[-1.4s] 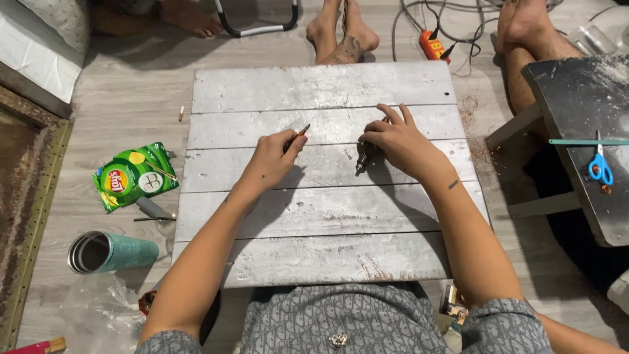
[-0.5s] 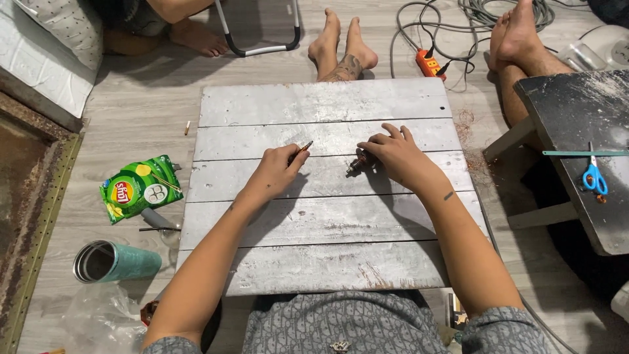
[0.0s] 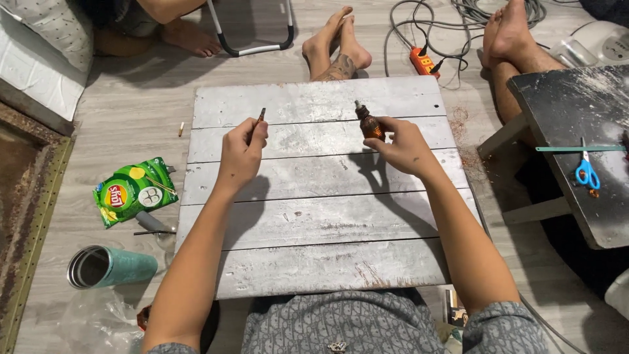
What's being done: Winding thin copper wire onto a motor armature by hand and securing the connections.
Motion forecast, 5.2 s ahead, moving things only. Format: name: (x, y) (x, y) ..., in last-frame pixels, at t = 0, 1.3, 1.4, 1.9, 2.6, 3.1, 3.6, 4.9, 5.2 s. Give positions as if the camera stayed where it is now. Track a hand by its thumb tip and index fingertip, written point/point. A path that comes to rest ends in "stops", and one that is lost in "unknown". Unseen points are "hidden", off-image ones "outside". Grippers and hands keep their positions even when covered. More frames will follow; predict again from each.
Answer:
copper-wound motor armature: (371, 127) (388, 149) (391, 152) (396, 147) (403, 132) (408, 139) (416, 142) stops
thin metal rod wrapped with copper wire: (258, 121) (245, 116) (245, 119) (242, 120) (228, 115) (231, 113) (293, 144) (318, 167) (320, 165)
left hand: (264, 122)/(268, 141) (254, 121)/(257, 138) (253, 119)/(256, 137) (247, 118)/(251, 134) (229, 117)/(237, 133) (233, 113)/(239, 131) (301, 144)/(295, 152) (318, 171)/(317, 184) (322, 169)/(322, 186)
right hand: (367, 142)/(371, 122) (394, 160)/(396, 138) (396, 161)/(398, 139) (400, 156)/(401, 138) (406, 135)/(397, 129) (407, 149)/(422, 142) (377, 152)/(379, 107) (338, 187)/(329, 186) (336, 176)/(332, 189)

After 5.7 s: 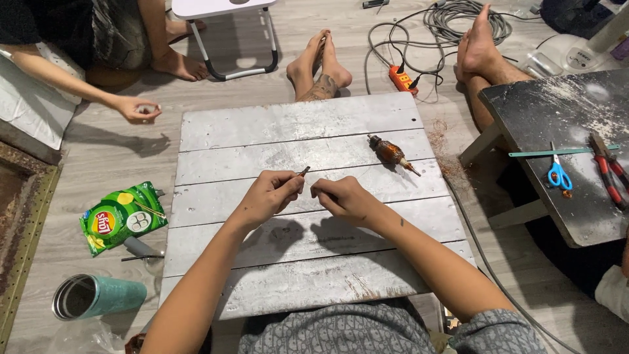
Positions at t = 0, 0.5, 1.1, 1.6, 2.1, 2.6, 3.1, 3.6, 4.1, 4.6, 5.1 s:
copper-wound motor armature: (390, 153) (390, 153) (390, 153) (390, 153) (390, 153) (390, 153) (391, 158) (394, 158) (393, 159) (391, 162) (395, 173)
thin metal rod wrapped with copper wire: (299, 176) (306, 211) (297, 187) (312, 204) (315, 209) (306, 191) (313, 214) (318, 213) (306, 190) (316, 202) (315, 185)
left hand: (301, 179)/(302, 197) (309, 214)/(307, 225) (298, 192)/(298, 204) (311, 205)/(311, 215) (317, 214)/(314, 224) (307, 196)/(307, 202) (316, 218)/(314, 223) (318, 217)/(316, 224) (310, 196)/(308, 202) (317, 206)/(315, 212) (319, 191)/(317, 200)
right hand: (318, 189)/(317, 198) (322, 203)/(315, 203) (320, 202)/(304, 199) (324, 193)/(319, 196) (323, 203)/(318, 202) (324, 206)/(319, 204) (325, 205)/(324, 205) (324, 204)/(322, 203) (322, 200)/(321, 200) (326, 192)/(327, 194) (329, 189)/(324, 194)

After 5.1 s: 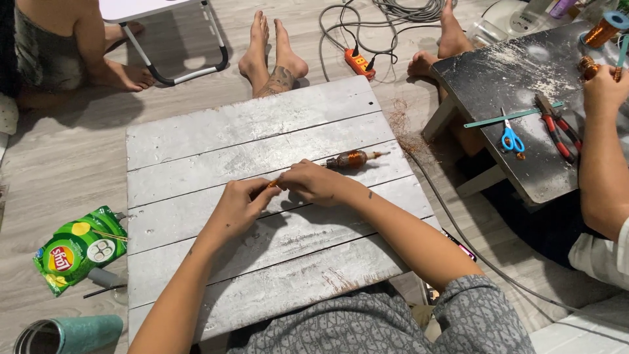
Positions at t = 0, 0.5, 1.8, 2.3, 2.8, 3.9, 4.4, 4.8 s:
copper-wound motor armature: (352, 159) (342, 166) (342, 166) (342, 166) (342, 166) (334, 172) (322, 179) (330, 133)
thin metal rod wrapped with copper wire: (271, 184) (267, 185) (259, 182) (283, 207) (273, 189) (272, 184) (241, 165) (243, 166)
left hand: (277, 189)/(277, 199) (270, 192)/(270, 195) (264, 187)/(264, 194) (281, 210)/(279, 219) (279, 190)/(276, 198) (281, 179)/(277, 198) (249, 160)/(252, 180) (251, 163)/(252, 183)
right hand: (289, 185)/(285, 191) (285, 190)/(286, 192) (295, 188)/(277, 191) (298, 191)/(276, 195) (298, 191)/(282, 194) (344, 184)/(329, 169) (333, 187)/(309, 172) (328, 151)/(324, 126)

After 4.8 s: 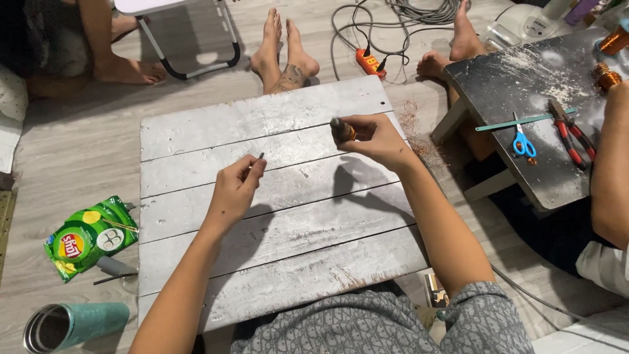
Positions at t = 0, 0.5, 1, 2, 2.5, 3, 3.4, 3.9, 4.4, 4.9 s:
copper-wound motor armature: (343, 132) (343, 132) (342, 135) (338, 144) (338, 144) (338, 144) (335, 149) (326, 154) stops
thin metal rod wrapped with copper wire: (255, 162) (280, 191) (271, 181) (284, 202) (270, 185) (287, 207) (275, 186) (278, 191) (285, 209) (280, 203)
left hand: (263, 159)/(264, 179) (292, 187)/(286, 201) (283, 178)/(278, 194) (295, 201)/(288, 212) (279, 189)/(275, 195) (290, 207)/(288, 216) (278, 191)/(280, 197) (279, 198)/(280, 203) (286, 213)/(287, 219) (280, 209)/(283, 214)
right hand: (340, 150)/(336, 125) (339, 144)/(345, 124) (339, 146)/(347, 129) (301, 190)/(289, 191) (298, 189)/(293, 191) (299, 187)/(294, 190) (295, 194)/(288, 197) (295, 195)/(292, 198) (294, 193)/(293, 196) (293, 199)/(288, 204)

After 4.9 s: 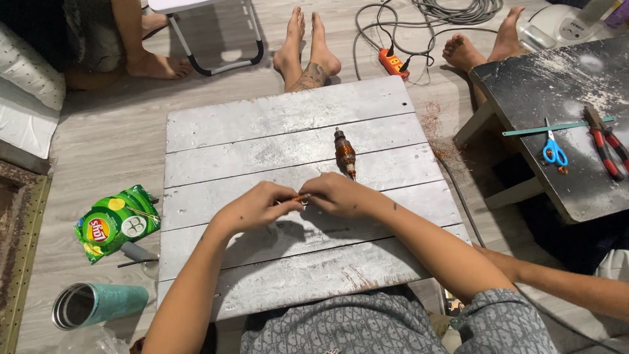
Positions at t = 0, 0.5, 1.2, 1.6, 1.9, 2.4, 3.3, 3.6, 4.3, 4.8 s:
copper-wound motor armature: (345, 153) (342, 151) (342, 153) (342, 153) (342, 153) (342, 153) (342, 153) (342, 153) (337, 164) (337, 159)
thin metal rod wrapped with copper wire: (297, 199) (283, 185) (276, 192) (286, 214) (276, 206) (273, 205) (280, 192) (280, 189) (274, 186) (275, 188)
left hand: (297, 204)/(299, 209) (286, 192)/(285, 197) (277, 200)/(275, 209) (288, 217)/(284, 227) (277, 210)/(274, 219) (273, 207)/(272, 221) (279, 200)/(281, 201) (285, 189)/(285, 201) (279, 186)/(274, 199) (281, 188)/(275, 202)
right hand: (309, 195)/(304, 200) (301, 196)/(298, 200) (293, 205)/(294, 209) (291, 202)/(285, 206) (288, 207)/(289, 207) (289, 213)/(291, 213) (294, 201)/(293, 202) (295, 202)/(288, 204) (342, 192)/(344, 184) (339, 183)/(344, 182)

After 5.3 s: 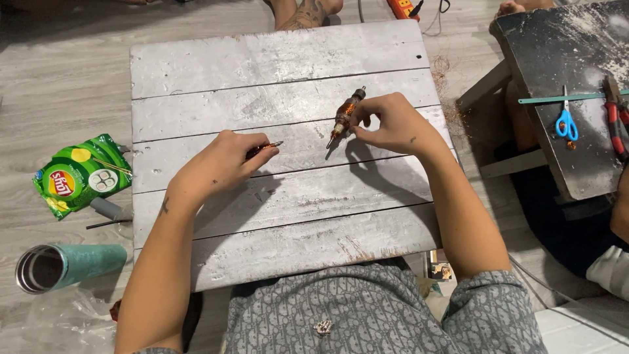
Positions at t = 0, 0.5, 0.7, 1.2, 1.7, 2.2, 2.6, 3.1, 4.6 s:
copper-wound motor armature: (346, 114) (350, 112) (350, 110) (345, 110) (345, 110) (345, 110) (345, 110) (354, 119) (355, 153)
thin metal rod wrapped with copper wire: (265, 147) (272, 123) (267, 111) (298, 92) (378, 123) (383, 136) (348, 128) (340, 109) (292, 18)
left hand: (269, 148)/(262, 164) (280, 124)/(273, 145) (276, 110)/(270, 135) (309, 96)/(303, 114) (384, 125)/(366, 133) (386, 139)/(368, 145) (354, 131)/(341, 142) (349, 113)/(336, 127) (305, 20)/(295, 40)
right hand: (356, 131)/(354, 129) (347, 145)/(342, 136) (344, 151)/(337, 140) (340, 154)/(333, 145) (336, 155)/(338, 156) (334, 160)/(334, 161) (344, 158)/(345, 156) (357, 132)/(346, 111) (361, 153)/(352, 79)

